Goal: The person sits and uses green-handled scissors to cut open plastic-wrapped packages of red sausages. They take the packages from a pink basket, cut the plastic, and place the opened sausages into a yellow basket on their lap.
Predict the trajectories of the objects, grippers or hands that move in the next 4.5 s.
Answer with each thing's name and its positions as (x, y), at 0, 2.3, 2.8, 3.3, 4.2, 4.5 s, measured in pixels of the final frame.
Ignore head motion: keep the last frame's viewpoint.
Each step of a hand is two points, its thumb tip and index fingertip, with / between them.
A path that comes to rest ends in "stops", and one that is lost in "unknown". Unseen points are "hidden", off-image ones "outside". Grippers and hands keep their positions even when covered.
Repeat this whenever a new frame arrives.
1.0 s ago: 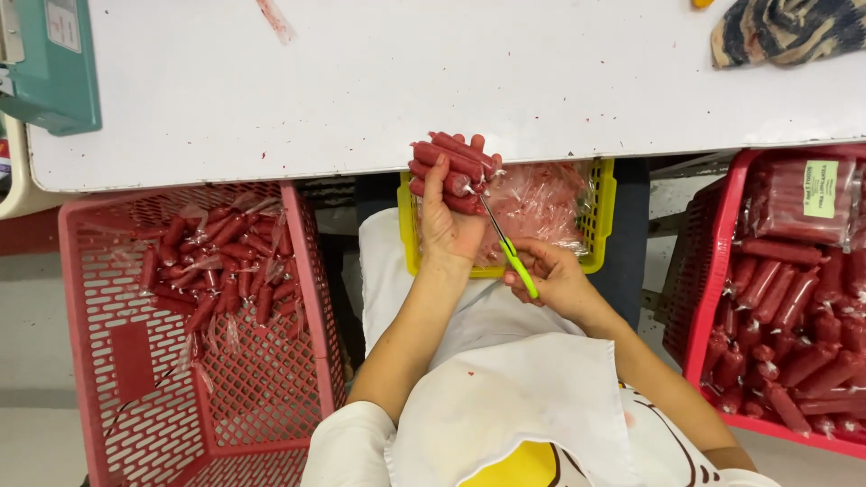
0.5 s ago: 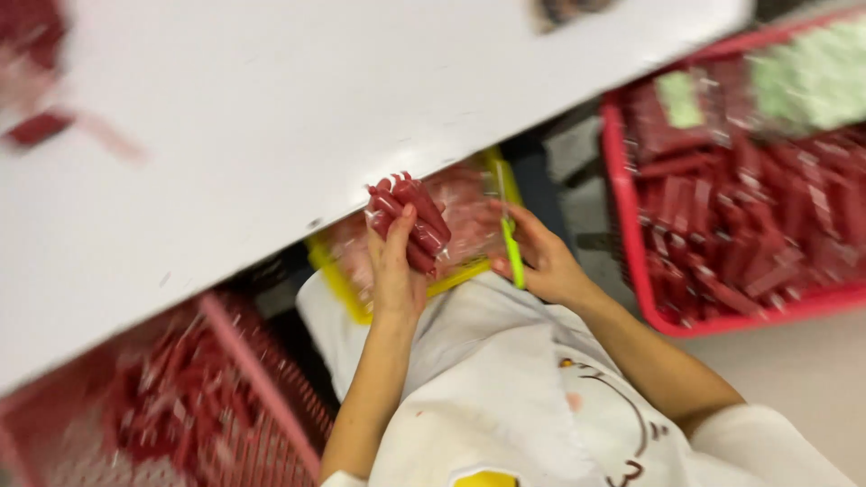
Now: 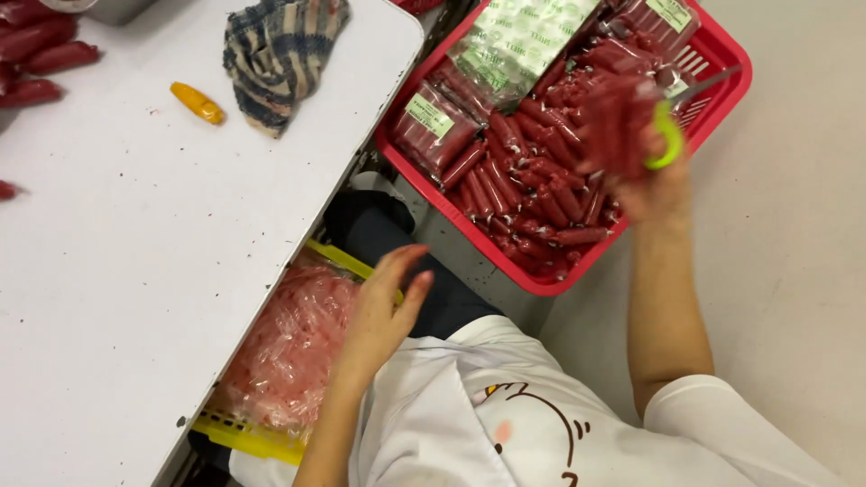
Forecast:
green-handled scissors: (670, 115) hidden (174, 290) (182, 263) (178, 280) (185, 271)
left hand: (422, 277)/(421, 247) outside outside outside outside outside

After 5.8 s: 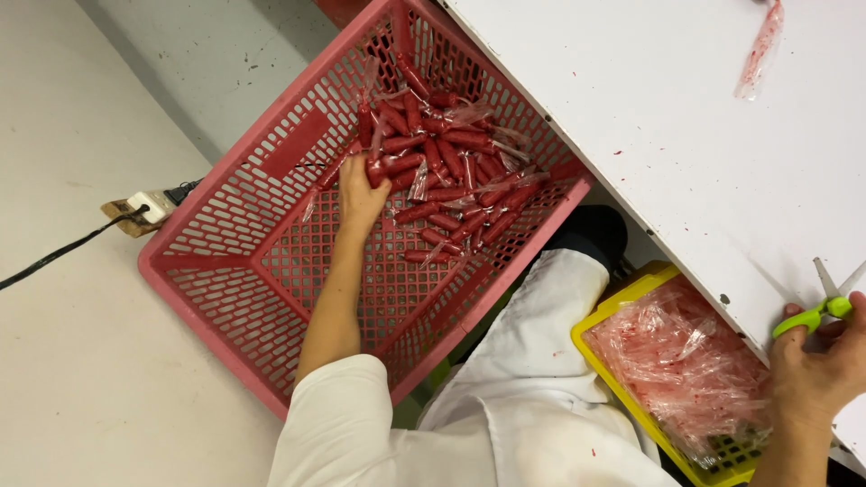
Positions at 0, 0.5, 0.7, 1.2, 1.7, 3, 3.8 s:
green-handled scissors: (824, 310) (823, 306) (825, 309) (843, 343) (690, 413) (665, 442) (656, 418)
bunch of red sausages: (375, 168) (389, 172) (371, 155) (401, 190) (647, 353) (669, 404) (725, 343)
left hand: (391, 185)/(379, 164) (389, 191)/(387, 163) (383, 179)/(368, 159) (416, 197)/(398, 176) (644, 393)/(684, 332) (663, 430)/(689, 404) (759, 348)/(727, 317)
right hand: (804, 325)/(859, 298) (804, 323)/(856, 295) (803, 326)/(854, 296) (797, 334)/(858, 330) (676, 429)/(694, 389) (655, 464)/(669, 429) (634, 430)/(662, 404)

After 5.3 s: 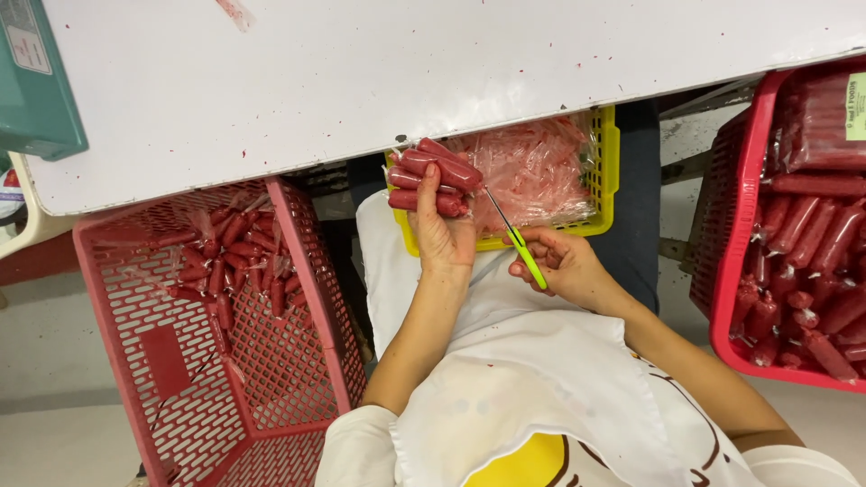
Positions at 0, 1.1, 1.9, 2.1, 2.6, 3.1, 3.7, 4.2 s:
green-handled scissors: (517, 241) (529, 232) outside outside outside outside (752, 90) outside
bunch of red sausages: (432, 180) (432, 178) outside outside outside outside hidden hidden
left hand: (436, 165)/(419, 160) (435, 160)/(421, 154) (652, 240)/(670, 220) (563, 191)/(578, 176) (472, 179)/(477, 169) (420, 192)/(422, 182) (314, 230)/(301, 217) (238, 313)/(216, 318)
right hand: (514, 271)/(510, 236) (523, 260)/(520, 230) outside outside outside outside (761, 82)/(728, 45) (481, 36)/outside

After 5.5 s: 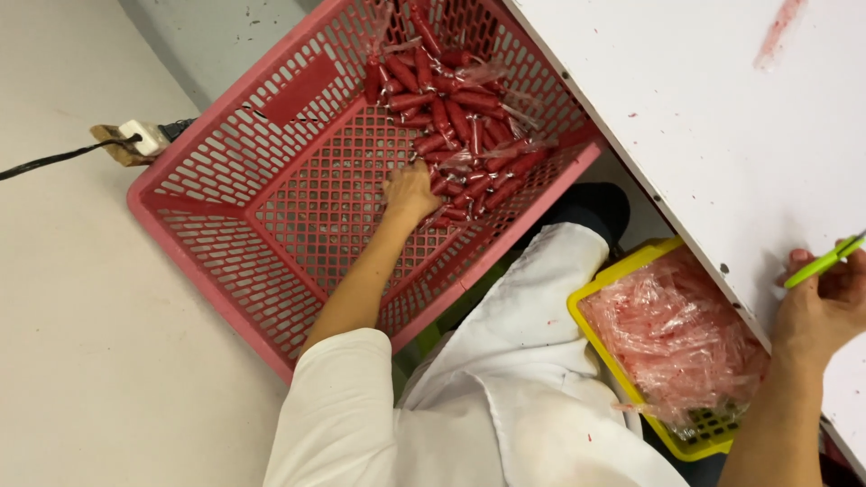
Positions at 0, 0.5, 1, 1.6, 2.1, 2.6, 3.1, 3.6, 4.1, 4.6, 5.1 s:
green-handled scissors: (836, 254) (831, 246) (840, 247) (762, 324) (664, 408) (634, 416) (654, 410) (657, 413) (667, 433) (667, 392) (670, 390)
bunch of red sausages: hidden (431, 184) (445, 200) (482, 180) (643, 341) (656, 359) (646, 352) (649, 371) (719, 287) (736, 307) (733, 303)
left hand: (440, 200)/(423, 177) (448, 185)/(452, 146) (479, 203)/(472, 147) (495, 186)/(495, 163) (634, 371)/(673, 343) (651, 385)/(686, 362) (643, 378)/(673, 358) (644, 399)/(665, 381) (741, 294)/(731, 268) (766, 317)/(748, 288) (759, 306)/(741, 277)
right hand: (810, 262)/(843, 246) (801, 249)/(835, 241) (806, 252)/(838, 240) (729, 330)/(758, 309) (643, 419)/(675, 389) (619, 431)/(641, 403) (637, 428)/(661, 398) (645, 433)/(669, 402) (638, 438)/(683, 410) (640, 405)/(672, 379) (644, 407)/(669, 382)

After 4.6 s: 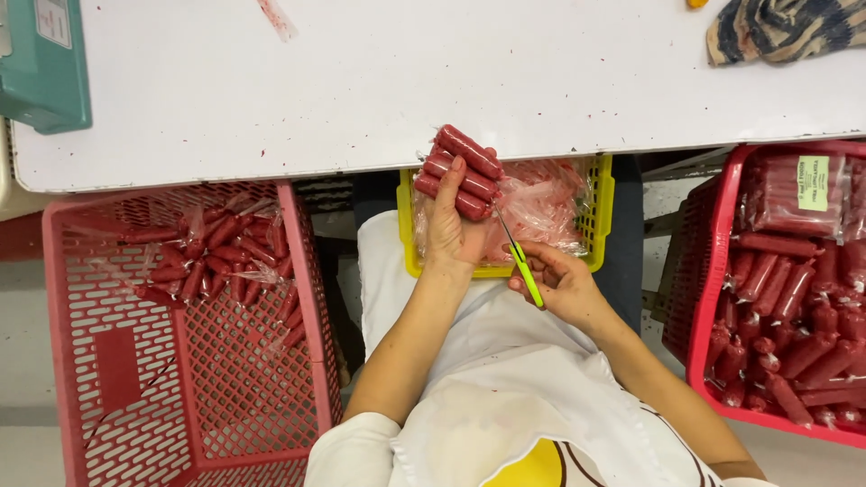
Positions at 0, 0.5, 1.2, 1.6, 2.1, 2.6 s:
left hand: (468, 163)/(458, 149) (458, 162)/(445, 150) (469, 173)/(454, 158) (472, 173)/(460, 162) stops
right hand: (512, 287)/(513, 245) (514, 287)/(512, 249) (517, 270)/(514, 243) (526, 268)/(515, 247) (520, 270)/(515, 247) (517, 266)/(514, 243)

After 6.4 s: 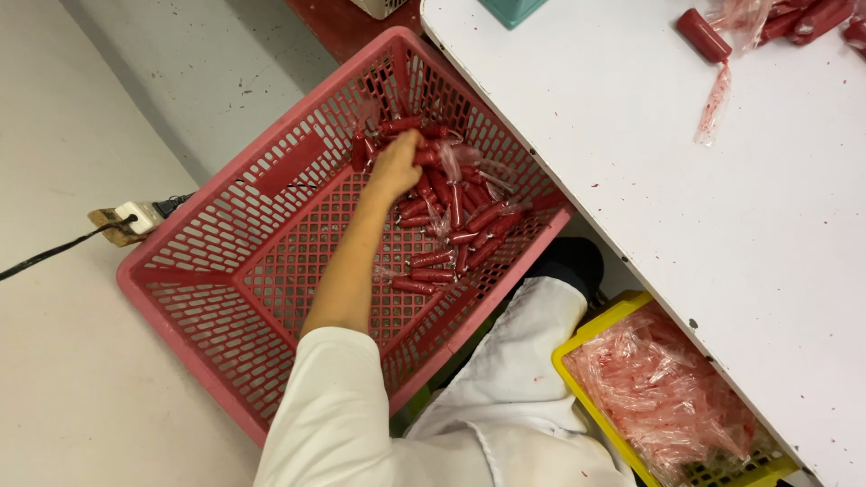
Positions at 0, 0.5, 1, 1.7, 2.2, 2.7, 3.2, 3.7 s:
green-handled scissors: hidden hidden outside (640, 439) (671, 467) (642, 461) (649, 465) (642, 469)
bunch of red sausages: (425, 156) (455, 189) (406, 156) (510, 279) (681, 417) (640, 399) (633, 409) (636, 413)
left hand: (418, 174)/(422, 149) (436, 188)/(444, 174) (404, 176)/(401, 142) (518, 303)/(522, 273) (693, 455)/(712, 385) (647, 432)/(653, 392) (634, 443)/(662, 401) (632, 442)/(660, 409)

